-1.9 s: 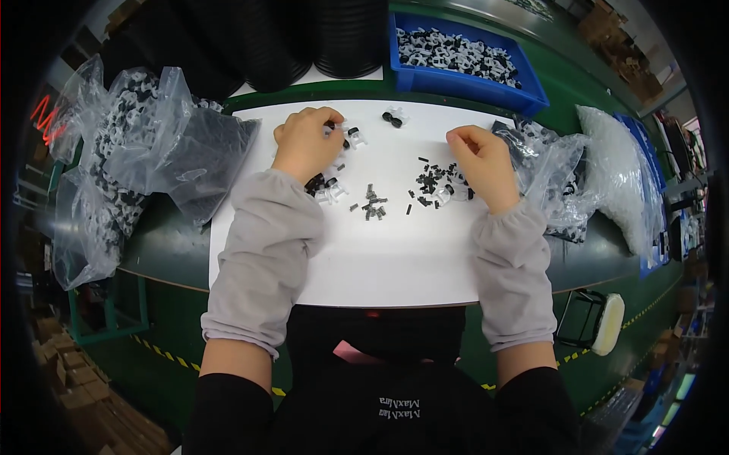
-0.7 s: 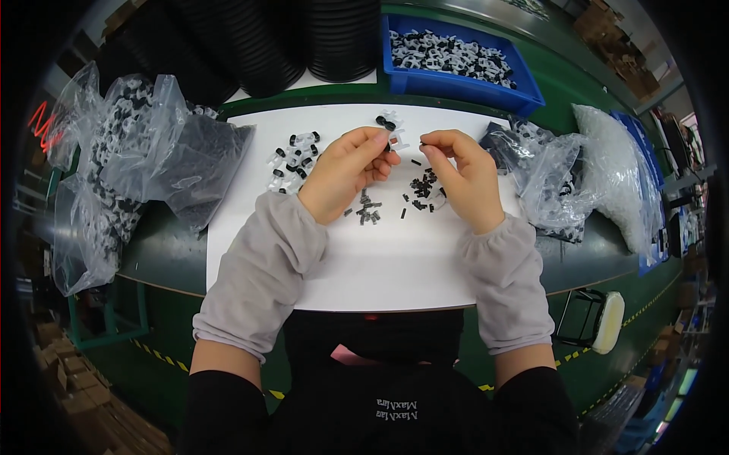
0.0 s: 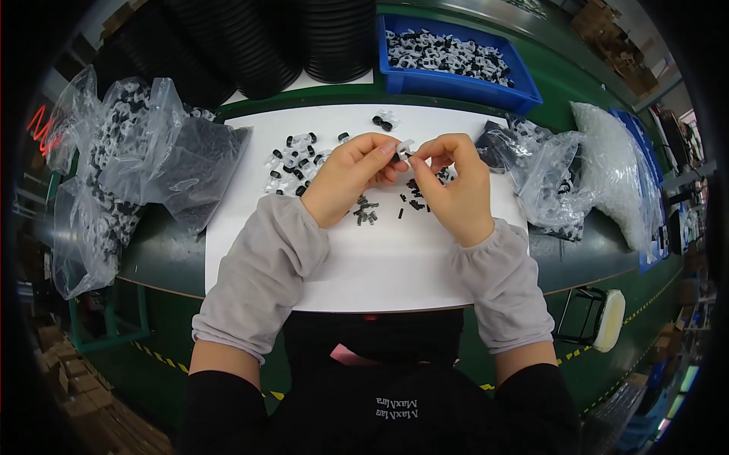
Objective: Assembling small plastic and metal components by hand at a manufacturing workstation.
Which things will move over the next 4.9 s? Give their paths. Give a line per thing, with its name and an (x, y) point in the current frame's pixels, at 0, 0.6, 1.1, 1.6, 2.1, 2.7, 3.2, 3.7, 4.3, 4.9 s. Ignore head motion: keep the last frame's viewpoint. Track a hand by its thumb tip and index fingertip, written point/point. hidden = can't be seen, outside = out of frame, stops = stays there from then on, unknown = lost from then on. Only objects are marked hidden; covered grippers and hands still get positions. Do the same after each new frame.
white plastic roller with black wheels: (403, 152) (326, 99) (316, 105) (393, 145) (389, 155) (361, 140) (395, 147) (400, 149) (386, 140) (361, 124)
small metal spring: hidden hidden hidden hidden (395, 157) (373, 163) stops
left hand: (388, 144)/(401, 149) (309, 98)/(323, 102) (297, 97)/(312, 100) (384, 153)/(386, 144) (387, 155)/(381, 157) (355, 130)/(372, 140) (387, 148)/(393, 148) (382, 140)/(400, 151) (380, 146)/(391, 149) (345, 122)/(367, 130)
right hand: (418, 162)/(429, 153) (404, 173)/(403, 171) (341, 174)/(347, 172) (404, 155)/(404, 144) (403, 159)/(407, 143) (418, 148)/(415, 142) (410, 159)/(409, 149) (408, 166)/(404, 152) (423, 177)/(388, 145) (413, 198)/(408, 191)

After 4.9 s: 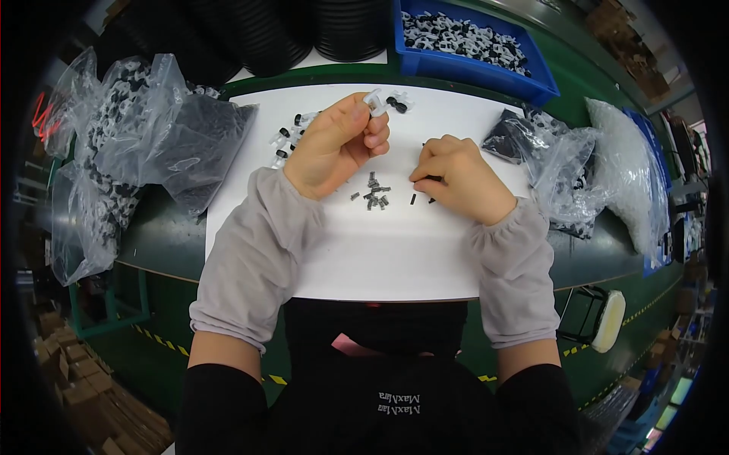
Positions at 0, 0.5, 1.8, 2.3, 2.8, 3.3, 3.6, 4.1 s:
white plastic roller with black wheels: (374, 104) (402, 134) (475, 67) hidden hidden hidden hidden hidden
white plastic roller with black wheels: (356, 119) (356, 119) (356, 119) (353, 114) (375, 119) (405, 130) (403, 129) (395, 117)
small metal spring: (383, 146) (383, 146) (383, 146) (382, 146) (403, 130) (407, 134) (402, 132) hidden
small black pin: (415, 184) (414, 139) hidden hidden hidden hidden hidden hidden
left hand: (356, 101)/(379, 111) (398, 145)/(402, 136) (329, 89)/(326, 87) (363, 114)/(356, 107) (369, 94)/(373, 120) (392, 113)/(403, 133) (390, 114)/(401, 132) (379, 105)/(395, 116)
right hand: (423, 184)/(419, 177) (423, 147)/(421, 137) (475, 95)/(463, 92) (390, 148)/(393, 142) (410, 141)/(409, 132) (416, 142)/(416, 132) (414, 146)/(410, 130) (419, 159)/(399, 123)

